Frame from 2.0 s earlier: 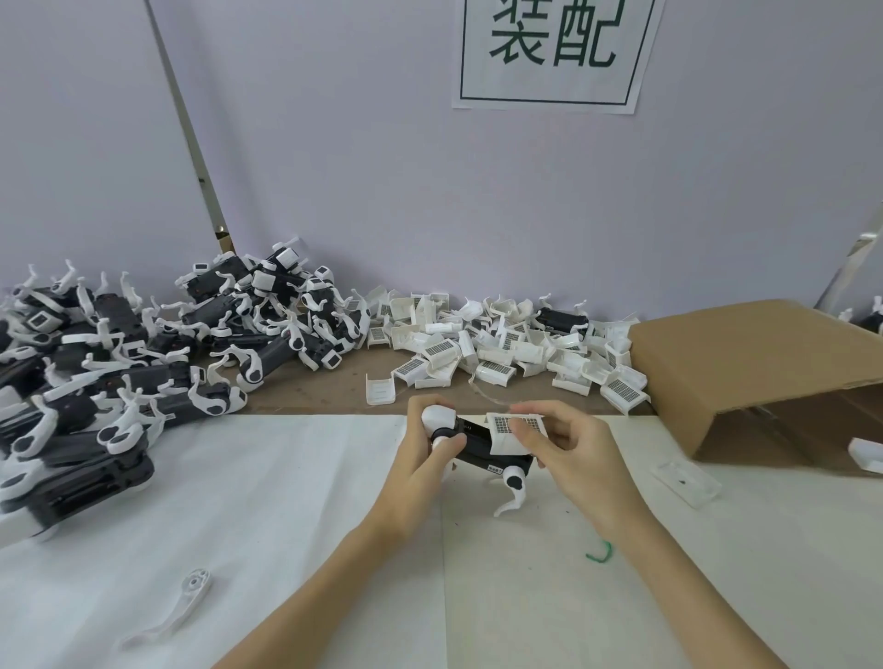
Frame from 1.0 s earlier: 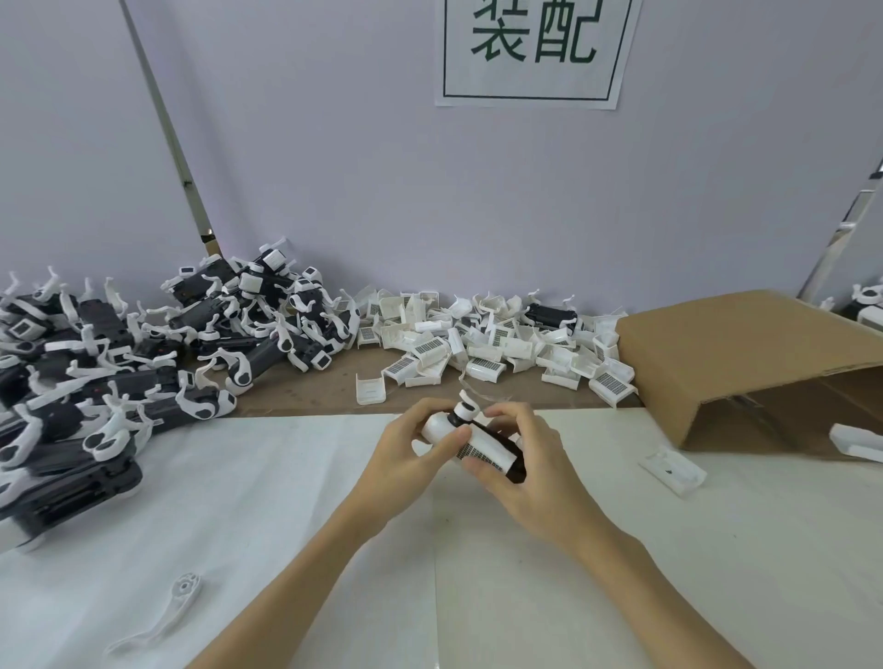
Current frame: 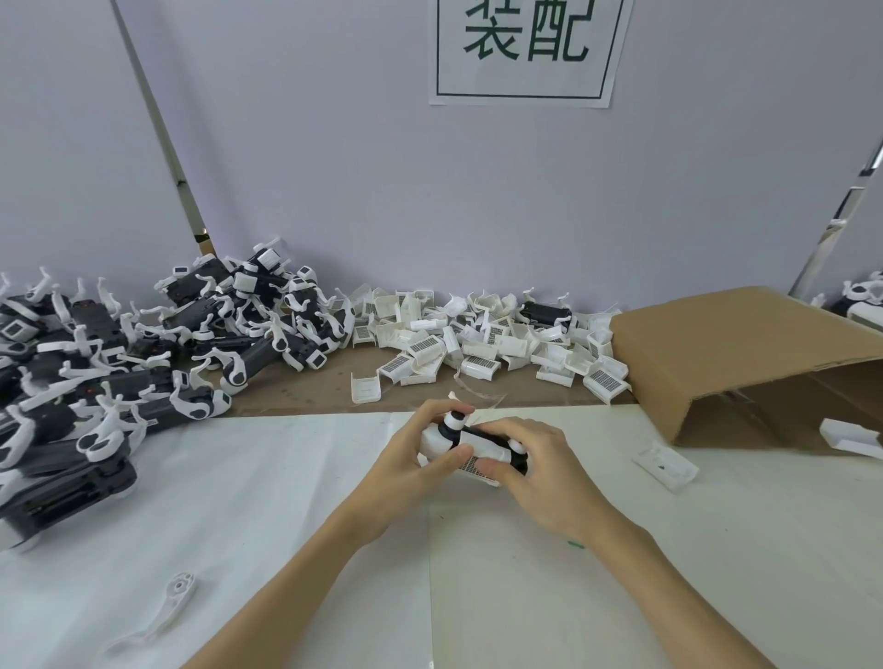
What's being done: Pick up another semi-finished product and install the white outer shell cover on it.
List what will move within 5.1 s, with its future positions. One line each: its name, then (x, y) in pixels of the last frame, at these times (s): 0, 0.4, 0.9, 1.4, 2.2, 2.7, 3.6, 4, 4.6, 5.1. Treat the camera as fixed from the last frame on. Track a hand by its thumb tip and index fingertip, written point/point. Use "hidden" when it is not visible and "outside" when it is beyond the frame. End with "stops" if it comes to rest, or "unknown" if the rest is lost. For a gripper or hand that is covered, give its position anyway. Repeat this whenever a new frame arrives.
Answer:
black and white toy robot dog: (475, 447) (473, 446) (470, 451) (472, 447) (470, 445) (471, 451) (479, 449) (494, 430) (479, 433) (483, 439)
white shell cover with grille: (480, 454) (478, 456) (477, 459) (478, 449) (476, 449) (476, 457) (485, 450) (500, 419) (487, 425) (487, 415)
left hand: (470, 444)/(466, 403) (470, 445)/(462, 401) (463, 437)/(461, 402) (462, 422)/(463, 405) (467, 436)/(458, 406) (469, 448)/(464, 407) (474, 425)/(472, 407) (480, 428)/(469, 407) (480, 420)/(454, 395) (519, 455)/(487, 403)
right hand: (476, 458)/(470, 426) (478, 453)/(476, 432) (476, 453)/(473, 433) (483, 442)/(479, 414) (476, 470)/(481, 442) (483, 453)/(481, 444) (498, 425)/(489, 421) (518, 408)/(494, 416) (498, 419)/(479, 416) (497, 461)/(476, 415)

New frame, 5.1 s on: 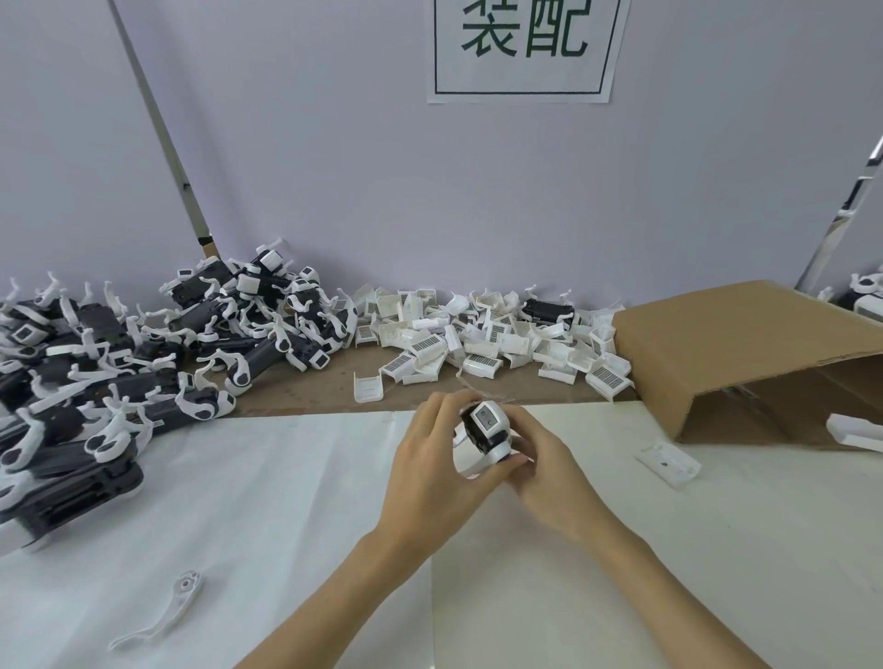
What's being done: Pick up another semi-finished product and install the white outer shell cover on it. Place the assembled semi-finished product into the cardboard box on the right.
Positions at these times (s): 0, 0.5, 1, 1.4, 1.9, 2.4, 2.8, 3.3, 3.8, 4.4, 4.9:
black and white toy robot dog: (483, 437) (479, 417) (461, 419) (494, 425) (484, 425) (474, 415) (474, 423) (828, 228) hidden hidden hidden
white shell cover with grille: (487, 413) (486, 404) (466, 418) (499, 430) (485, 433) (481, 408) (479, 412) hidden hidden hidden hidden
black and white toy robot dog: (258, 360) (258, 360) (258, 360) (258, 360) (258, 360) (258, 360) (258, 360) (258, 360) (258, 360) (253, 353) (436, 466)
left hand: (519, 453)/(486, 402) (453, 382)/(459, 402) (463, 442)/(447, 389) (492, 458)/(487, 383) (474, 417)/(433, 363) (471, 412)/(448, 411) (450, 395)/(451, 436) (388, 388)/(416, 434) (366, 399)/(365, 397) (266, 385)/(268, 352) (400, 431)/(427, 415)
right hand: (498, 459)/(476, 413) (488, 431)/(486, 393) (487, 455)/(494, 380) (532, 392)/(500, 410) (521, 390)/(510, 399) (511, 415)/(502, 397) (500, 426)/(498, 418) (727, 238)/(657, 258) (553, 378)/(519, 381) (545, 377)/(509, 383) (490, 409)/(482, 393)

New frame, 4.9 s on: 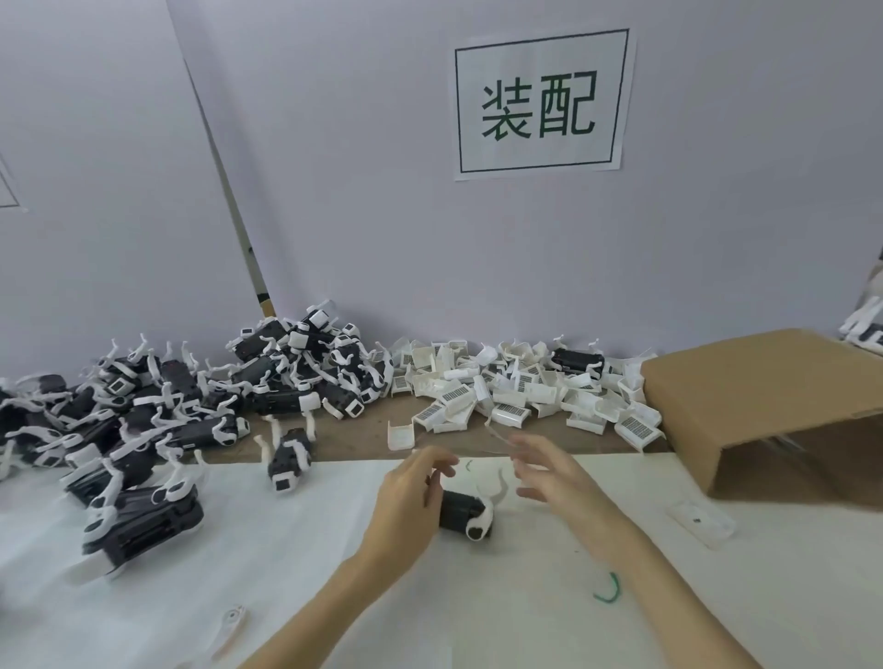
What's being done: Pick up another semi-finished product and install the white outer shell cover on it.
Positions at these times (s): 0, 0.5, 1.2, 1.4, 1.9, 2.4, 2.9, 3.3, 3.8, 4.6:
black and white toy robot dog: (455, 512) (449, 515) (468, 486) (474, 485) (476, 480) (465, 478) (479, 495) (469, 499) (458, 481) (451, 474)
left hand: (426, 478)/(451, 463) (428, 476)/(449, 468) (464, 480)/(420, 424) (472, 490)/(472, 480) (447, 507)/(454, 435) (452, 474)/(459, 467) (514, 520)/(487, 459) (493, 484)/(488, 477) (457, 517)/(447, 456) (439, 458)/(451, 477)
right hand: (511, 458)/(504, 442) (449, 548)/(469, 473) (501, 483)/(500, 467) (503, 481)/(507, 450) (506, 487)/(487, 495) (501, 486)/(496, 459) (502, 515)/(466, 468) (502, 517)/(463, 478) (487, 530)/(500, 452) (506, 473)/(487, 490)

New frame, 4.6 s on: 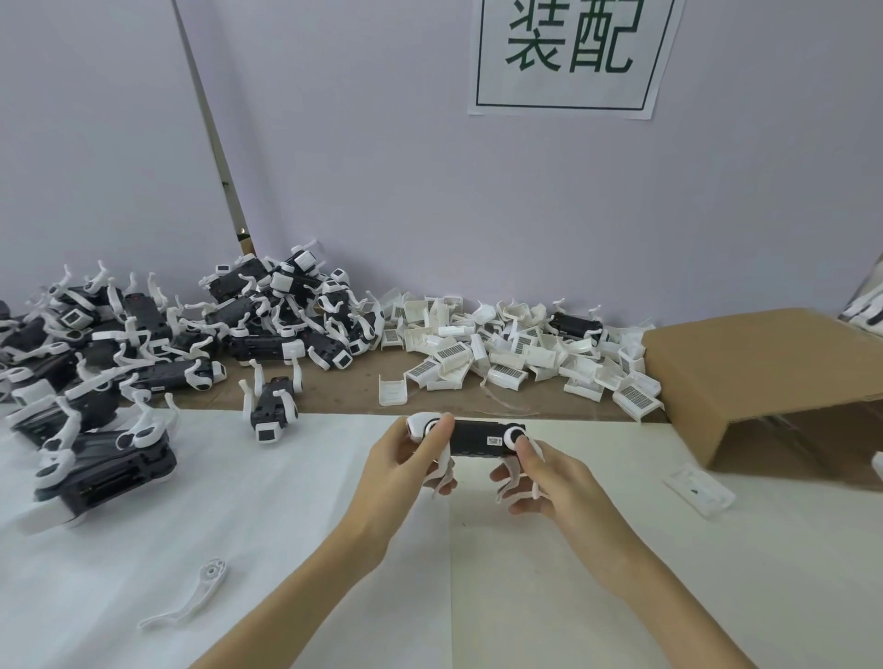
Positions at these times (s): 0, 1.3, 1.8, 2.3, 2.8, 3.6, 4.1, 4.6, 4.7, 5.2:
black and white toy robot dog: (473, 437) (445, 443) (442, 442) (449, 451) (467, 463) (473, 458) (476, 469) (463, 452) (469, 456) (471, 467)
white shell cover with grille: (505, 377) (505, 377) (500, 379) (453, 430) (475, 446) (475, 442) (484, 458) (473, 456) (475, 464) (477, 476)
left hand: (448, 418)/(454, 437) (424, 425)/(417, 402) (421, 426)/(417, 411) (430, 431)/(426, 411) (451, 442)/(442, 403) (470, 463)/(468, 425) (475, 473)/(478, 441) (456, 438)/(454, 412) (459, 453)/(457, 414) (460, 451)/(460, 416)
right hand: (519, 437)/(492, 453) (502, 400)/(496, 395) (506, 394)/(512, 385) (473, 433)/(457, 420) (464, 486)/(477, 448) (472, 476)/(476, 428) (467, 487)/(482, 434) (460, 495)/(469, 426) (468, 483)/(474, 434) (486, 458)/(470, 448)

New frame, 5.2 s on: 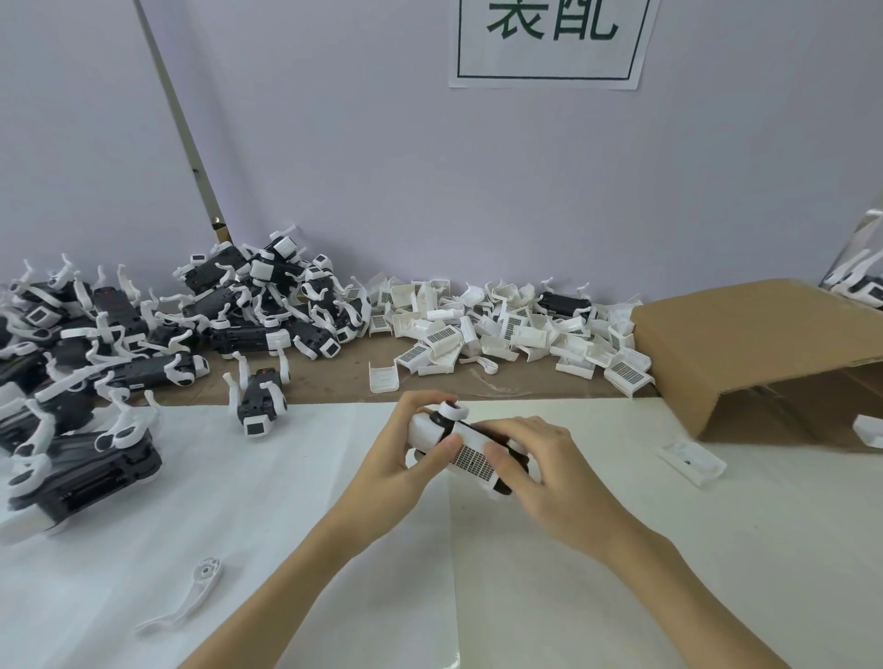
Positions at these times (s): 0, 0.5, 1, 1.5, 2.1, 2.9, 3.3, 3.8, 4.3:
black and white toy robot dog: (469, 450) (471, 455) (466, 444) (451, 459) (404, 428) (414, 434) (439, 450) (462, 464) (453, 448)
white shell cover with grille: (476, 459) (479, 463) (484, 445) (470, 461) (542, 448) (631, 431) stops
white shell cover with grille: (628, 377) (628, 377) (628, 377) (628, 377) (627, 374) (516, 404) (502, 412) (492, 463) (470, 456)
left hand: (457, 435)/(456, 400) (462, 441)/(455, 411) (478, 429)/(459, 403) (435, 424)/(428, 439) (374, 403)/(383, 425) (384, 409)/(393, 429) (415, 418)/(422, 435) (447, 429)/(456, 429) (466, 417)/(452, 424)
right hand: (483, 440)/(467, 431) (482, 449)/(476, 440) (464, 470)/(465, 425) (441, 484)/(448, 443) (604, 412)/(608, 383) (510, 430)/(515, 382) (478, 460)/(481, 392) (442, 500)/(468, 447) (458, 472)/(467, 424)

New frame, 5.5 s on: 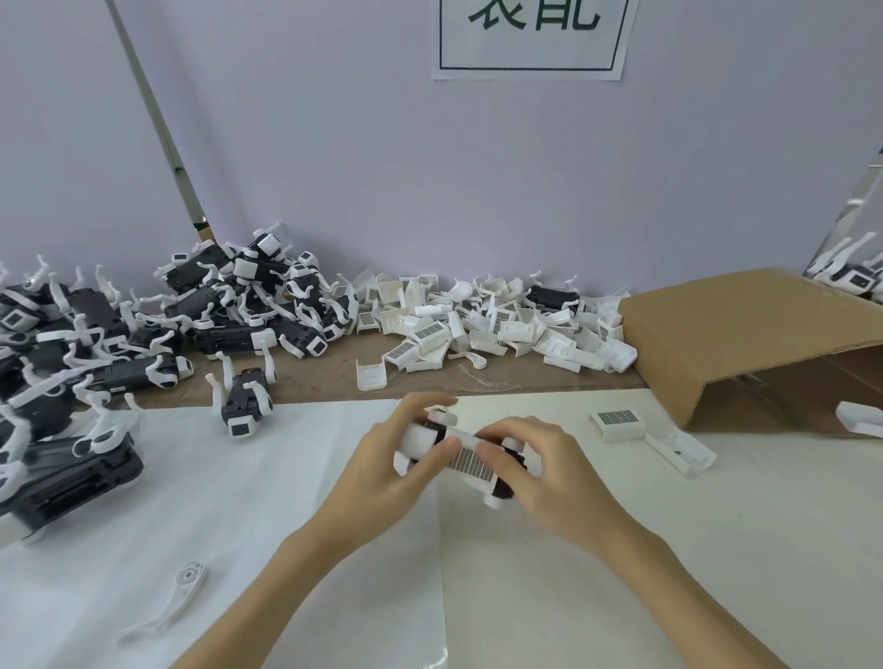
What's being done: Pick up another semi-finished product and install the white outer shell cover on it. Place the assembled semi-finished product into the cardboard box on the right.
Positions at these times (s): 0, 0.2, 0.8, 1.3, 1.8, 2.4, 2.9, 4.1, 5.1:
black and white toy robot dog: (464, 457) (480, 463) (468, 457) (470, 438) (468, 448) (450, 432) (459, 434) (764, 201) (848, 258)
white shell cover with grille: (472, 462) (483, 448) (468, 442) (475, 436) (475, 452) (457, 418) hidden hidden hidden
black and white toy robot dog: (244, 399) (244, 399) (244, 399) (244, 399) (244, 399) (244, 399) (244, 399) (244, 399) (469, 428)
left hand: (458, 443)/(457, 404) (477, 483)/(478, 422) (460, 458)/(458, 435) (468, 449)/(444, 394) (460, 434)/(453, 399) (442, 393)/(439, 414) (503, 455)/(453, 422) (344, 414)/(330, 370) (448, 445)/(452, 434)
right hand: (477, 445)/(474, 447) (503, 424)/(484, 449) (474, 473)/(475, 439) (482, 457)/(487, 425) (485, 454)/(483, 440) (488, 432)/(465, 433) (486, 463)/(460, 413) (763, 234)/(675, 261) (500, 390)/(475, 413)

